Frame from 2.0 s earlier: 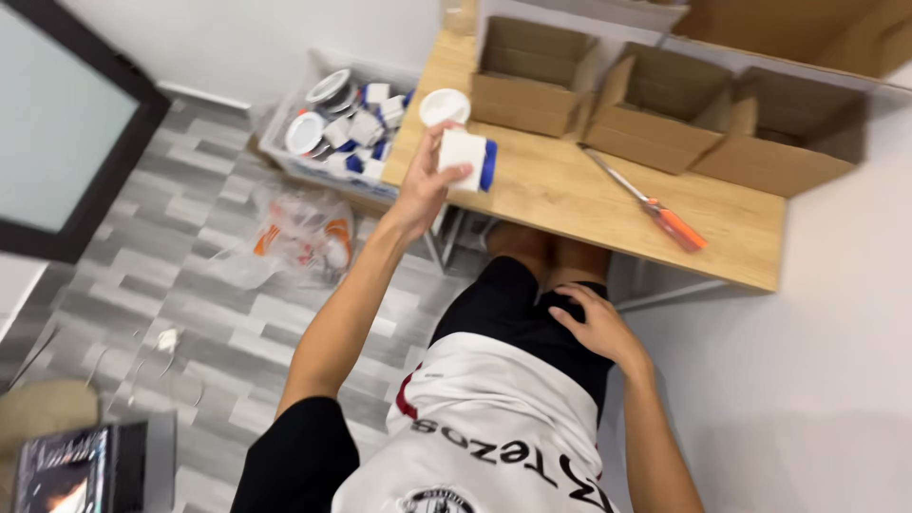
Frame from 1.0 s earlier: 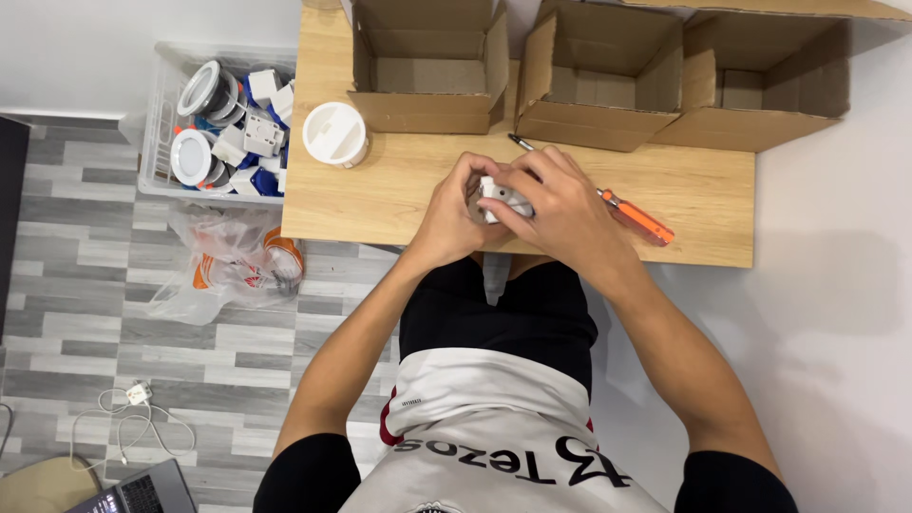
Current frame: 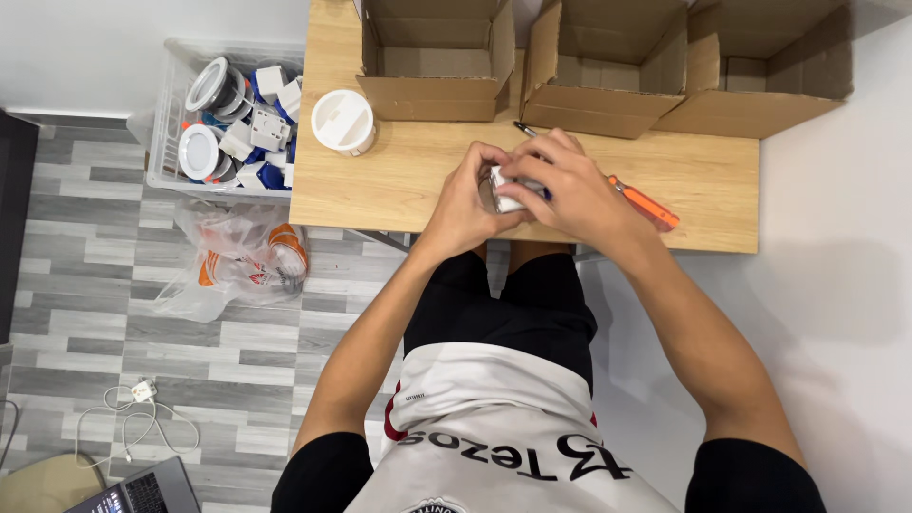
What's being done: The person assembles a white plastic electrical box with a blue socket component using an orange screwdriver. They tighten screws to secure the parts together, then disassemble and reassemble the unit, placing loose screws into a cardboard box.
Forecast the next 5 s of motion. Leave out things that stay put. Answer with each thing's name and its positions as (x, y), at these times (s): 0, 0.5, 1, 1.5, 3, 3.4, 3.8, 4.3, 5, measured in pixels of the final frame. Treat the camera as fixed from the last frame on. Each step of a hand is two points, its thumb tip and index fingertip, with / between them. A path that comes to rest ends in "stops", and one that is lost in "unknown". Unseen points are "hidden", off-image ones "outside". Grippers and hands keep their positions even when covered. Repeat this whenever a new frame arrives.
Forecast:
orange-handled screwdriver: (616, 184) (616, 184) (616, 184) (616, 184) (616, 184) (616, 184) (616, 184) (616, 184) (646, 197)
small white plastic cap: (511, 181) (514, 180) (517, 180) (515, 181) hidden hidden (613, 74) (606, 78) (606, 78)
left hand: (529, 220)/(506, 164) (524, 218)/(505, 164) (525, 221)/(506, 165) (527, 221)/(503, 167) (523, 222)/(502, 166) (524, 221)/(501, 166) (525, 210)/(521, 145) (541, 207)/(537, 162) (511, 217)/(534, 191)
right hand: (502, 187)/(505, 176) (495, 197)/(500, 177) (499, 196)/(499, 165) (514, 205)/(496, 177) (504, 198)/(505, 189) (508, 198)/(497, 179) (603, 77)/(594, 61) (661, 93)/(663, 87) (668, 218)/(686, 203)

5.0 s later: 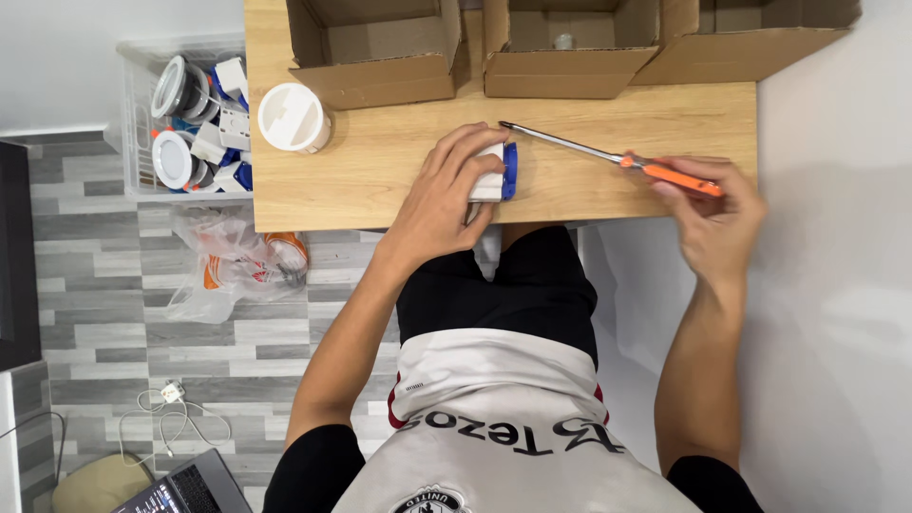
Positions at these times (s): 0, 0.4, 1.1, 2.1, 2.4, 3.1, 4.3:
orange-handled screwdriver: (630, 161) (657, 199) (645, 198) stops
left hand: (482, 200)/(501, 170) (516, 206)/(505, 165) stops
right hand: (655, 182)/(674, 164) (713, 201)/(716, 199) (699, 197)/(700, 197) (704, 186)/(693, 194) (690, 179)/(686, 202) (706, 162)/(672, 170) (686, 196)/(693, 181)

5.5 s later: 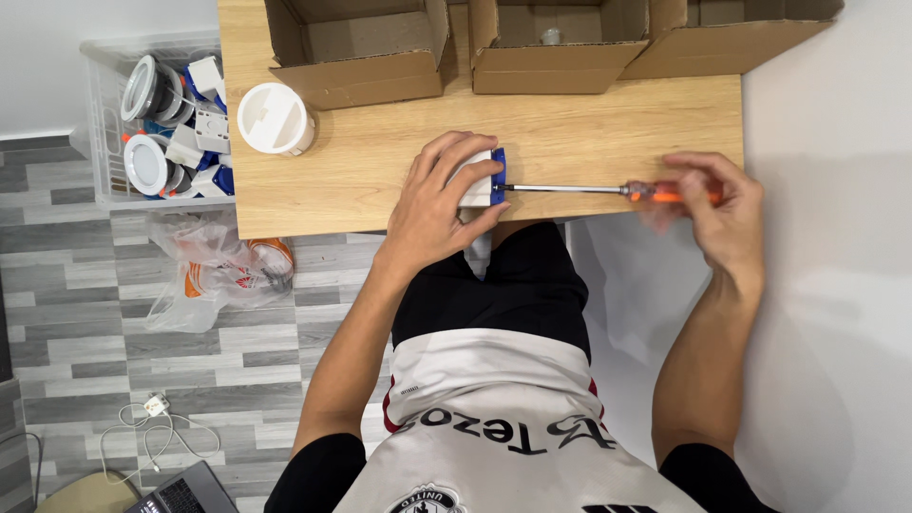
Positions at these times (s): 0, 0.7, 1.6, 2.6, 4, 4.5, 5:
orange-handled screwdriver: (634, 191) (637, 188) (635, 198) (645, 185) (660, 190) (644, 193) (639, 195)
left hand: (508, 198)/(498, 168) (508, 201)/(506, 161) (506, 201)/(503, 165) (510, 172)/(502, 164) (491, 192)/(488, 148) (504, 191)/(499, 164) (502, 197)/(504, 173)
right hand: (683, 170)/(667, 164) (682, 193)/(677, 162) (675, 203)/(673, 195) (679, 207)/(702, 205) (732, 187)/(723, 188) (713, 187)/(706, 189) (702, 166)/(690, 207)

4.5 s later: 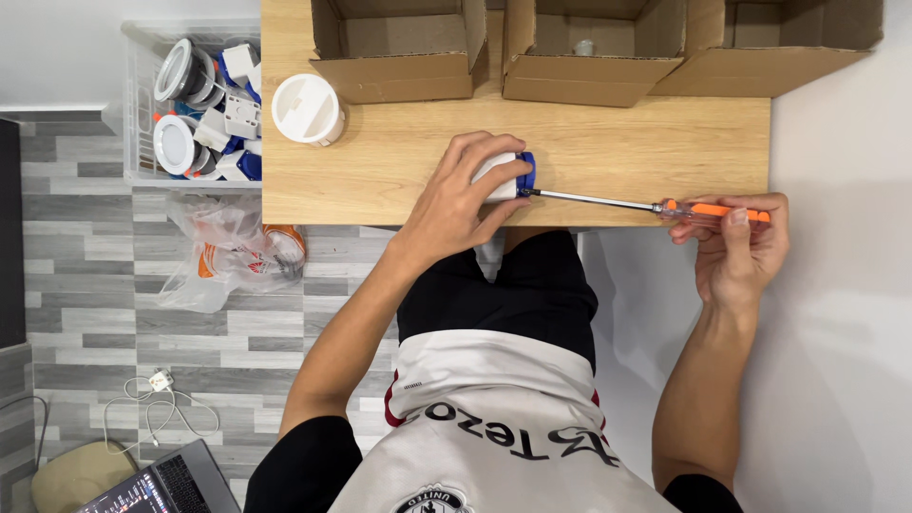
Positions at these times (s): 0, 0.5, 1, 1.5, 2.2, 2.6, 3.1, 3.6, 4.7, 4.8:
right hand: (738, 208)/(730, 209) (728, 186)/(712, 226) (701, 221)/(711, 206) (711, 188)/(687, 208) (721, 185)/(677, 201) (701, 216)/(719, 200) (714, 190)/(688, 208) (688, 225)/(725, 179) (712, 194)/(702, 201) (714, 204)/(722, 187)

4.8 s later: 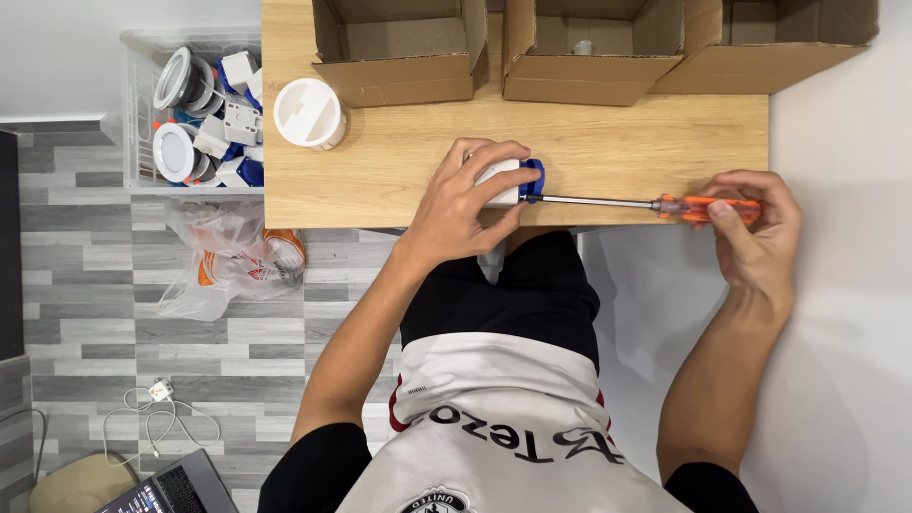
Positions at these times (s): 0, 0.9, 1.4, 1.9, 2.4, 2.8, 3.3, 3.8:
orange-handled screwdriver: (665, 205) (666, 208) (664, 212) (679, 217) (680, 210) (687, 189) (692, 201) (679, 210)
small metal screw: hidden hidden hidden (535, 193) hidden hidden hidden (402, 30)
left hand: (523, 196)/(537, 177) (521, 198)/(535, 177) (522, 198)/(534, 177) (525, 201)/(528, 175) (529, 188)/(536, 187) (434, 31)/(469, 8) (526, 212)/(524, 158) (536, 215)/(531, 182)
right hand: (713, 201)/(721, 184) (701, 225)/(725, 207) (697, 229)/(712, 217) (706, 241)/(731, 243) (708, 235)/(734, 239) (720, 212)/(738, 211) (763, 199)/(753, 199) (750, 207)/(745, 209)

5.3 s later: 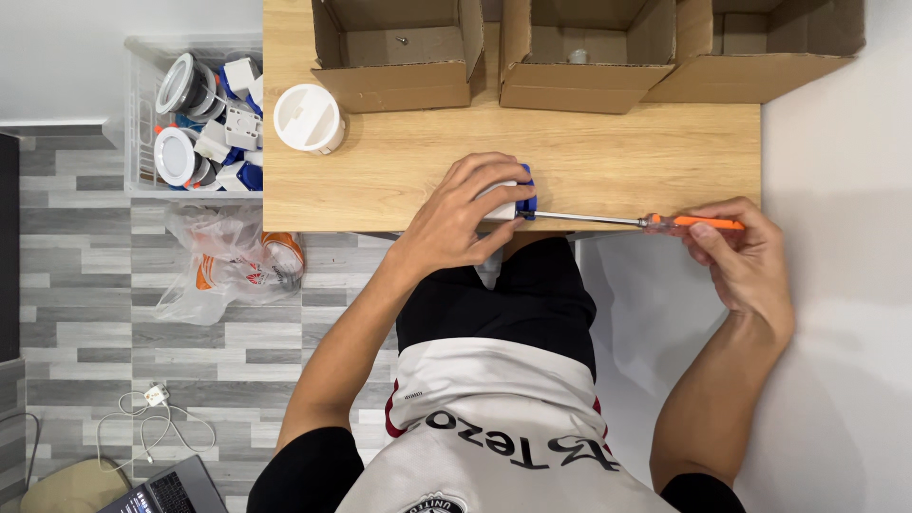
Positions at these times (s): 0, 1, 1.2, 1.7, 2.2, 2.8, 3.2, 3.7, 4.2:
right hand: (697, 223)/(698, 221) (696, 217)/(702, 207) (684, 228)/(704, 230) (702, 211)/(698, 206) (682, 248)/(712, 178) (683, 236)/(704, 227) (705, 203)/(688, 220) (686, 237)/(717, 193) (696, 232)/(705, 224)

